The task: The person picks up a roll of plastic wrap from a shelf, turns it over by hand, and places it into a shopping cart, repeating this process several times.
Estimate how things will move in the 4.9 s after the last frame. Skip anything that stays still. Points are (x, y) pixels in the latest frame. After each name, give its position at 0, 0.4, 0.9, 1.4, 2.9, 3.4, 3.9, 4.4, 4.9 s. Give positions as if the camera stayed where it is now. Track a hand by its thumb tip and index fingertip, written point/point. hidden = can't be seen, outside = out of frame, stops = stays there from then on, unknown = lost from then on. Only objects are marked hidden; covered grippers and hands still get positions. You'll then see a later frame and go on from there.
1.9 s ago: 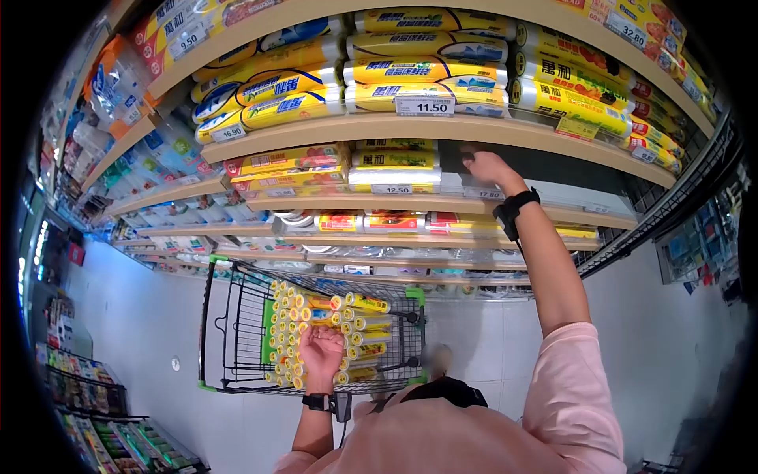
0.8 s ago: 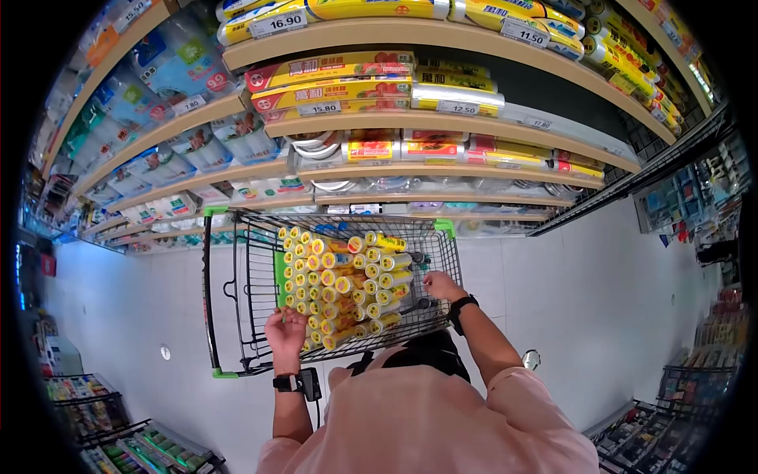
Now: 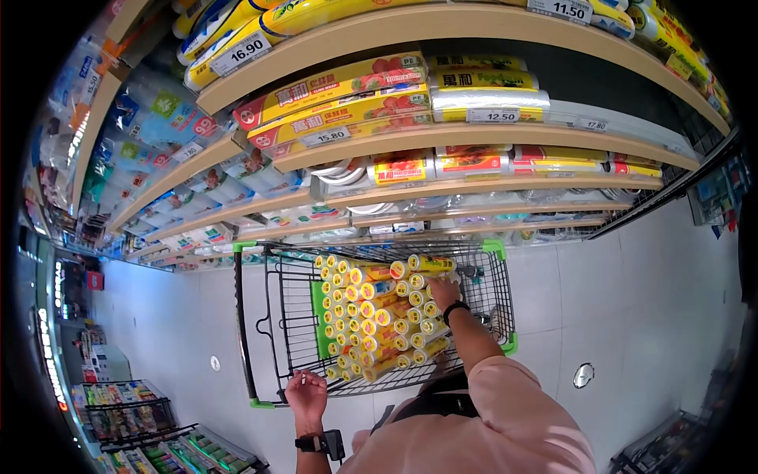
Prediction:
yellow plastic wrap roll: (436, 281) (463, 282) (448, 308) (420, 313) (401, 302) (367, 305) (375, 322) (423, 326) (556, 329)
left hand: (301, 375)/(295, 373) (322, 355)/(320, 350) (383, 334)/(395, 313) (367, 353)/(350, 318) (385, 345)/(351, 320) (391, 354)/(359, 305) (344, 330)/(352, 312) (402, 342)/(407, 321) (544, 348)/(546, 324)
right hand: (434, 288)/(431, 278) (457, 290)/(465, 273) (504, 289)/(499, 261) (494, 292)/(479, 266) (414, 312)/(413, 286) (408, 343)/(397, 323) (428, 330)/(425, 297) (489, 322)/(476, 300) (597, 338)/(590, 314)

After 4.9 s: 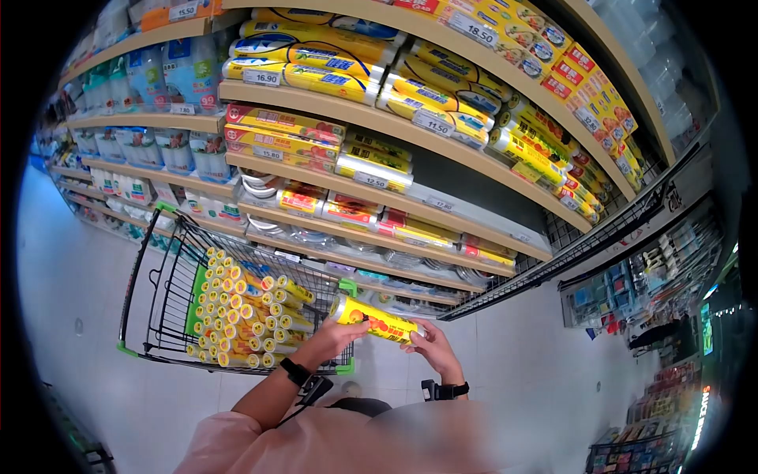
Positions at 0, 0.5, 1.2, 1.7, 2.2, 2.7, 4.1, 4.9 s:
yellow plastic wrap roll: (378, 322) (422, 340) (399, 284) (409, 231) (453, 170) (415, 149) hidden hidden
left hand: (365, 325)/(369, 312) (405, 339)/(407, 327) (370, 281)/(364, 266) (371, 258)/(349, 227) (348, 258)/(339, 244) (331, 261)/(325, 250) (306, 289)/(305, 284) (310, 341)/(309, 339)
right hand: (411, 334)/(408, 321) (448, 362)/(448, 337) (429, 306)/(441, 275) (442, 248)/(447, 224) (459, 181)/(465, 179) (433, 152)/(437, 147) (417, 167)/(419, 162) (412, 336)/(410, 334)

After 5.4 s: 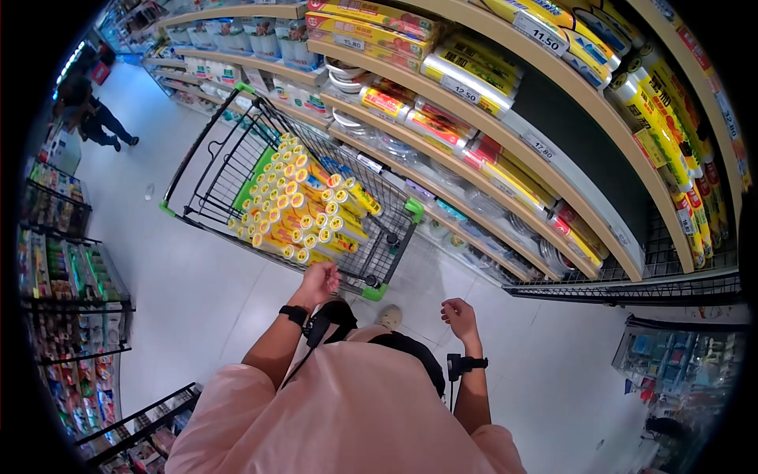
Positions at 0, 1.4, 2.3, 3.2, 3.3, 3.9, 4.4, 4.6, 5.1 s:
yellow plastic wrap roll: hidden (339, 227) (373, 188) (364, 155) (364, 157) (362, 167) (354, 166) (351, 167) (337, 185)
left hand: (332, 263)/(331, 267) (345, 241)/(346, 229) (330, 160)/(344, 156) (317, 163)/(328, 122) (314, 169)/(320, 125) (324, 158)/(336, 131) (305, 162)/(319, 127) (305, 155)/(322, 135) (287, 205)/(285, 165)
right hand: (447, 304)/(443, 304) (393, 306)/(394, 305) (435, 201)/(426, 195) (413, 192)/(457, 166) (425, 191)/(454, 170) (409, 205)/(440, 178) (404, 200)/(430, 179) (395, 205)/(432, 177) (401, 200)/(409, 188)

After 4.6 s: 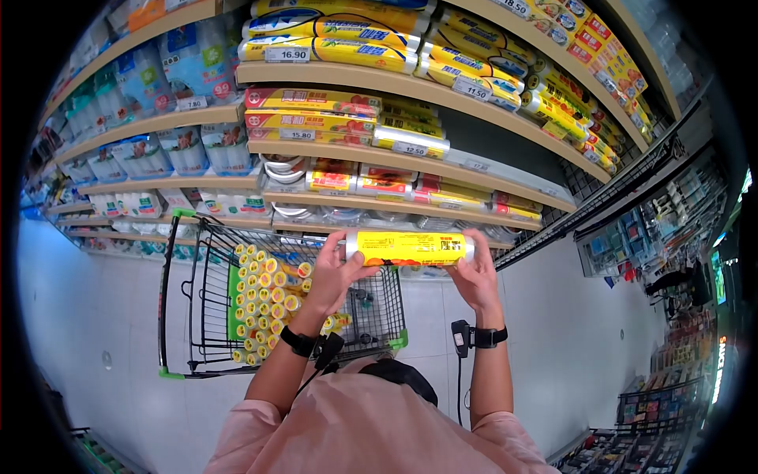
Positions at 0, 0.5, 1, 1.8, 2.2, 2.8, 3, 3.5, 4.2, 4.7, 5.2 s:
yellow plastic wrap roll: (409, 248) (406, 265) (394, 274) (408, 264) (412, 268) (465, 265) (486, 267) (477, 255) (492, 151) (473, 123) (448, 105)
left hand: (363, 255)/(358, 233) (379, 301)/(373, 269) (376, 304)/(376, 283) (368, 289)/(354, 270) (411, 299)/(391, 267) (471, 282)/(456, 258) (467, 262)/(449, 247) (448, 251)/(440, 253) (381, 249)/(381, 242) (367, 246)/(366, 241) (366, 255)/(365, 252)
right hand: (460, 258)/(465, 228) (451, 253)/(443, 243) (429, 258)/(416, 253) (404, 276)/(417, 246) (400, 287)/(416, 252) (498, 284)/(486, 269) (510, 279)/(504, 263) (507, 257)/(498, 245) (521, 157)/(517, 166) (495, 125)/(496, 127) (478, 102)/(475, 101)

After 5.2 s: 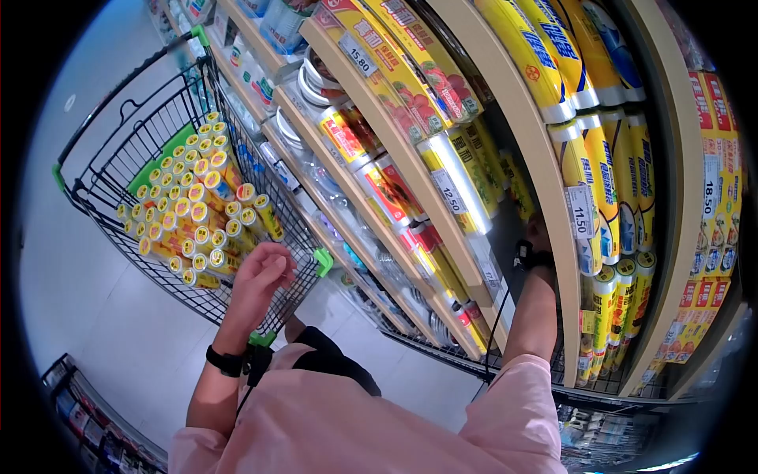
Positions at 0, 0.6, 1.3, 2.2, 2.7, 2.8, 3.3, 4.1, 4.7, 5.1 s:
yellow plastic wrap roll: hidden hidden hidden hidden hidden hidden hidden (246, 217) (261, 272) (263, 240)
left hand: (281, 258)/(287, 253) (252, 268)/(258, 260) (173, 277)/(180, 290) (178, 320)/(178, 320) (213, 257)/(209, 253) (217, 248)/(214, 242) (241, 222)/(239, 215) (256, 236)/(257, 213) (226, 228)/(218, 237) (210, 221)/(234, 185)
right hand: (546, 216)/(545, 212) (522, 182)/(520, 182) (491, 290)/(485, 290) (342, 382)/(340, 379) (331, 374)/(330, 372) (325, 369)/(323, 368) (297, 369)/(297, 367) (295, 377)/(297, 374) (283, 308)/(304, 292) (311, 283)/(306, 270)

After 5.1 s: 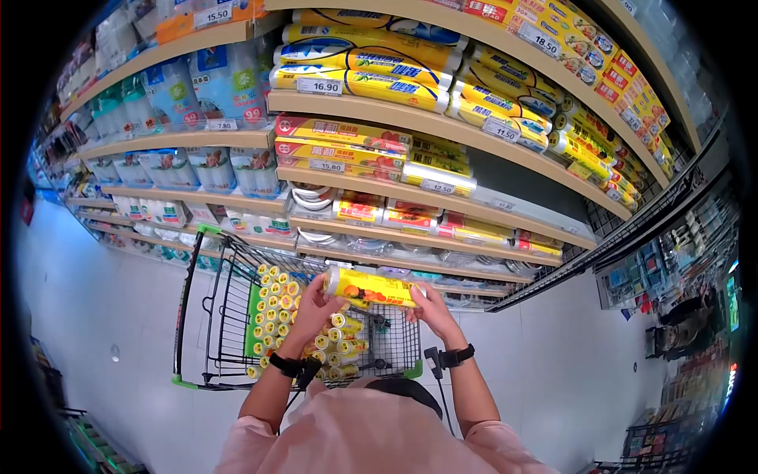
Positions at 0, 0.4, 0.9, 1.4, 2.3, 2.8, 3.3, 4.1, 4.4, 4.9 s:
yellow plastic wrap roll: (373, 288) (389, 296) (364, 274) (384, 277) (406, 295) (403, 295) (449, 271) (468, 185) (456, 179) (463, 175)
left hand: (341, 300)/(337, 276) (400, 324)/(387, 279) (361, 285)/(343, 249) (333, 277)/(352, 284) (404, 320)/(395, 281) (386, 296)/(376, 277) (432, 272)/(417, 248) (436, 193)/(433, 166) (425, 186)/(422, 161) (429, 182)/(430, 155)
right hand: (413, 287)/(405, 287) (418, 273)/(398, 277) (409, 280)/(395, 281) (400, 292)/(405, 261) (420, 300)/(412, 286) (423, 326)/(427, 297) (482, 281)/(476, 267) (499, 195)/(498, 184) (486, 183)/(483, 179) (491, 181)/(488, 179)

